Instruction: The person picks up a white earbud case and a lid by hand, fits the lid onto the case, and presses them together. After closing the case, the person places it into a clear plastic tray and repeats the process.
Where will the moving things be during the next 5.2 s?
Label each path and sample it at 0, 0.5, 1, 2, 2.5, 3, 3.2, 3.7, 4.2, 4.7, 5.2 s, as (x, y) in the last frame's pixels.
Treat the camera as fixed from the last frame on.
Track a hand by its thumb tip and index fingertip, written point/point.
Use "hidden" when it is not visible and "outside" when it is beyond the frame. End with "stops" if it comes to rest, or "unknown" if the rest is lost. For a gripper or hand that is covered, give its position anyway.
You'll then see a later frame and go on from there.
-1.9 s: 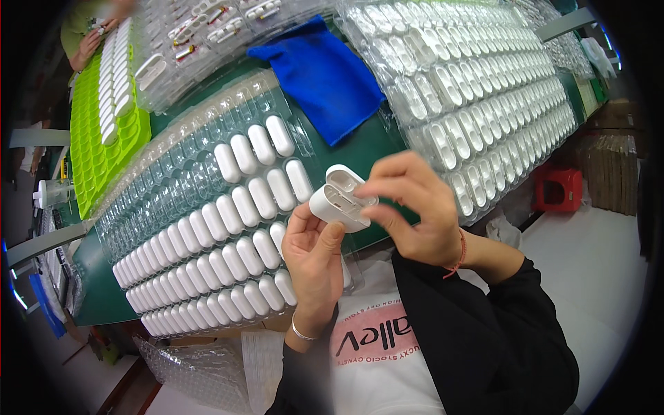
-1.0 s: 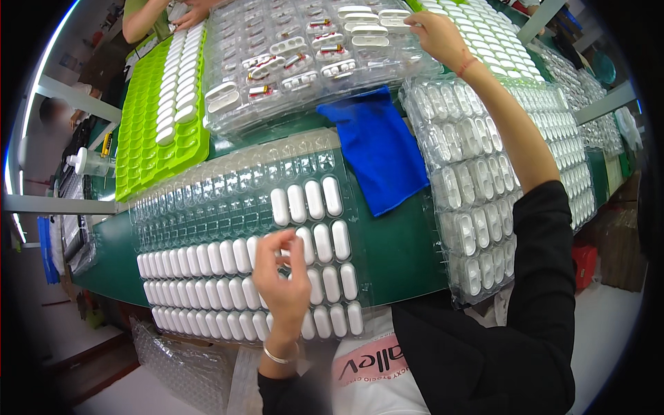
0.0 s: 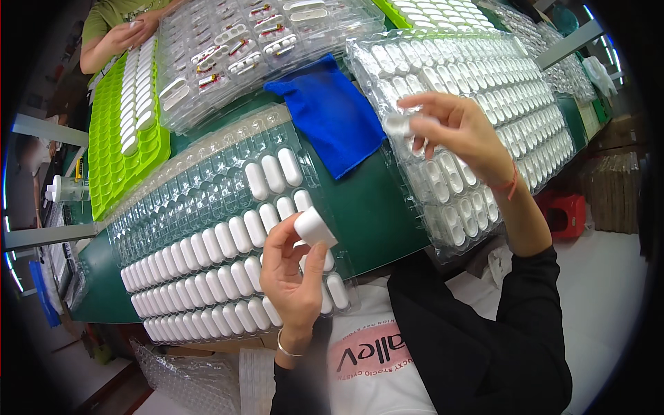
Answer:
white earbud case body: (314, 228) (366, 279) (385, 292) (352, 267) (349, 245) (343, 251) (348, 256) (357, 257) (358, 256) (355, 256) (352, 266)
white earbud case lid: (400, 124) (399, 230) (388, 243) (384, 235) (379, 250) (375, 248) (376, 248) (377, 243) (374, 242) (367, 242) (364, 248)
left hand: (324, 247)/(297, 219) (365, 283)/(354, 267) (367, 287)/(374, 282) (357, 284)/(365, 272) (366, 265)/(362, 245) (346, 262)/(335, 234) (345, 266)/(333, 230) (354, 268)/(345, 237) (357, 270)/(345, 238) (360, 271)/(340, 239) (351, 282)/(338, 246)
right hand: (416, 124)/(400, 112) (383, 233)/(379, 226) (387, 239)/(377, 253) (380, 231)/(371, 246) (382, 268)/(350, 226) (381, 261)/(351, 218) (383, 255)/(354, 212) (381, 256)/(358, 213) (380, 254)/(357, 211) (379, 253)/(352, 216) (374, 257)/(346, 221)

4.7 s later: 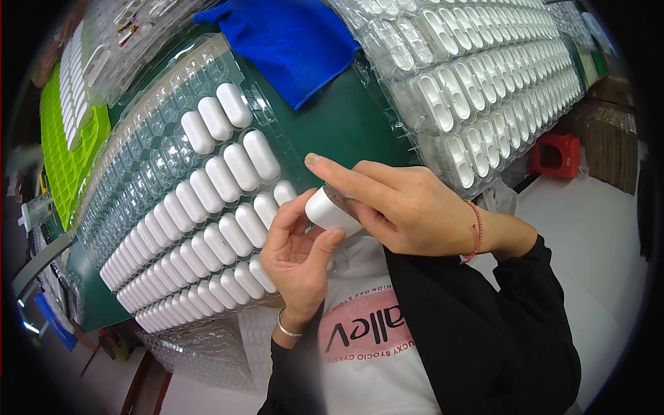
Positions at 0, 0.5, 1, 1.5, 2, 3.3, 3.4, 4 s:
white earbud case body: (330, 213) (327, 229) (292, 170) outside outside hidden hidden hidden
white earbud case lid: (343, 193) (340, 203) (293, 132) outside outside hidden hidden hidden
white earbud case body: (197, 133) (197, 133) (197, 133) (197, 133) (197, 133) (331, 229) (332, 231) (304, 224)
white earbud case lid: hidden hidden hidden hidden hidden (338, 167) (337, 169) (342, 185)
left hand: (339, 231)/(307, 191) (328, 251)/(307, 201) (304, 202)/(279, 171) (257, 218)/(242, 198) (195, 138)/(179, 126) (334, 250)/(310, 210) (335, 252)/(311, 211) (309, 243)/(282, 203)
right hand: (363, 205)/(316, 160) (356, 213)/(306, 170) (330, 172)/(318, 158) outside outside (347, 196)/(317, 142) (346, 195)/(315, 147) (350, 200)/(319, 177)

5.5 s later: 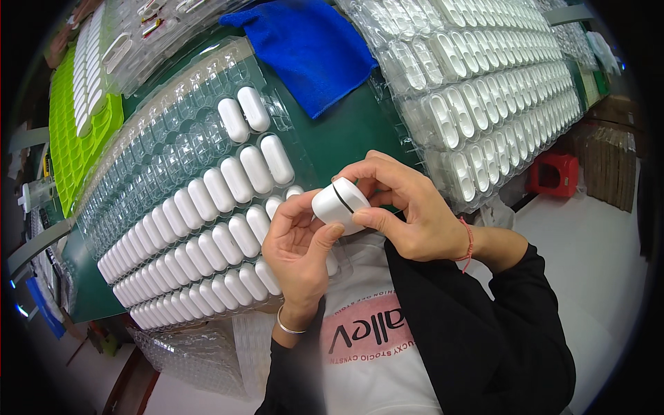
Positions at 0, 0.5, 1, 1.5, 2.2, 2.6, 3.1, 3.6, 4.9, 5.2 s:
white earbud case body: (334, 210) (320, 206) outside stops
white earbud case lid: (353, 194) (328, 175) outside outside stops
white earbud case body: (233, 120) (233, 120) (233, 120) (233, 120) (250, 180) (329, 216) (316, 222) (322, 220) stops
white earbud case lid: hidden hidden hidden hidden (413, 52) (363, 184) (352, 208) (356, 205) (356, 202) (357, 198)
left hand: (338, 225)/(316, 192) (322, 223)/(299, 185) (282, 216)/(262, 189) (239, 130)/(219, 114) (253, 197)/(237, 167) (338, 238)/(312, 198) (320, 239)/(294, 197) (330, 238)/(301, 199) (327, 236)/(301, 193) (326, 235)/(302, 194)
right hand: (360, 217)/(340, 186) (356, 197)/(350, 163) outside outside (427, 62)/(416, 60) (367, 211)/(339, 157) (364, 210)/(329, 165) (369, 207)/(333, 165) stops

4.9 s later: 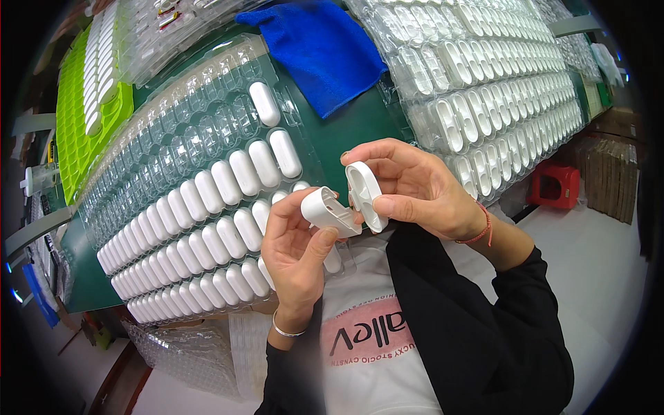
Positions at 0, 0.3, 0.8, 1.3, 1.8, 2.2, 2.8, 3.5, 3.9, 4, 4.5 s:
white earbud case body: (330, 212) (331, 210) (342, 206) (346, 202) (329, 212) (326, 157) outside outside stops
white earbud case lid: (366, 196) (368, 192) (364, 191) (364, 186) (347, 186) (309, 122) outside outside outside stops
white earbud case body: (265, 104) (265, 104) (265, 104) (265, 104) (265, 104) (265, 104) (265, 104) (265, 104) (265, 104) (260, 98) (250, 100)
left hand: (335, 231)/(310, 188) (333, 230)/(311, 190) (346, 220)/(325, 184) (356, 218)/(329, 186) (328, 228)/(308, 189) (318, 208)/(292, 181) unknown
right hand: (379, 209)/(345, 162) (380, 207)/(347, 158) (370, 207)/(351, 166) (370, 205)/(352, 166) (362, 191)/(339, 156) (357, 148)/(346, 134) outside outside (445, 40)/(459, 44) (448, 61)/(459, 60) (444, 94)/(434, 81)

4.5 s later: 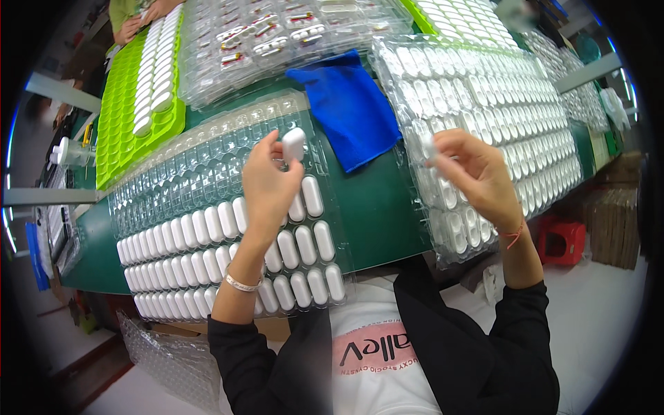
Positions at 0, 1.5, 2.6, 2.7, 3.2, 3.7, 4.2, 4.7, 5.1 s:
white earbud case body: (293, 145) (334, 247) (349, 239) (348, 239) (343, 249) (258, 214) (190, 46) (191, 43) hidden
white earbud case lid: (427, 147) (353, 227) (362, 226) (361, 229) (358, 236) (255, 195) (188, 40) (189, 36) hidden
white earbud case body: (312, 196) (312, 196) (312, 196) (312, 196) (312, 196) (312, 196) (312, 196) (312, 196) (307, 180)
left hand: (295, 162)/(281, 138) (334, 264)/(325, 226) (350, 255)/(341, 227) (352, 257)/(341, 228) (344, 266)/(335, 233) (280, 232)/(265, 208) (243, 244)/(231, 229) (302, 209)/(294, 198) (314, 197)/(303, 170)
right hand: (441, 163)/(435, 152) (367, 238)/(346, 204) (367, 243)/(357, 213) (367, 246)/(356, 217) (365, 251)/(352, 223) (294, 217)/(290, 204) (204, 45)/(202, 44) (344, 79)/(340, 74) (477, 89)/(475, 87)

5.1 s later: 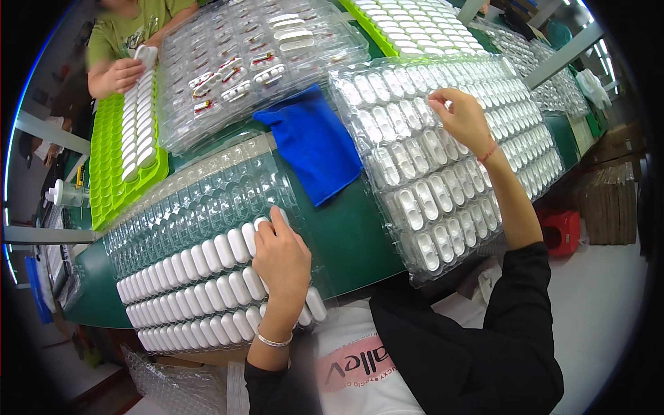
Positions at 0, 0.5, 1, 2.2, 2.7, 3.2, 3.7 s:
white earbud case body: (280, 218) (284, 227) (323, 265) (305, 275) (309, 273) (319, 267) (312, 275)
white earbud case lid: hidden (441, 102) (354, 231) (330, 256) (330, 256) (334, 258) (332, 262)
left hand: (288, 233)/(275, 210) (288, 241)/(275, 223) (332, 277)/(314, 255) (315, 288)/(294, 264) (315, 288)/(298, 260) (319, 279)/(307, 253) (314, 289)/(300, 263)
right hand: (435, 105)/(433, 103) (437, 106)/(442, 104) (355, 246)/(343, 216) (333, 265)/(310, 234) (333, 267)/(314, 232) (334, 265)/(319, 236) (333, 266)/(316, 241)

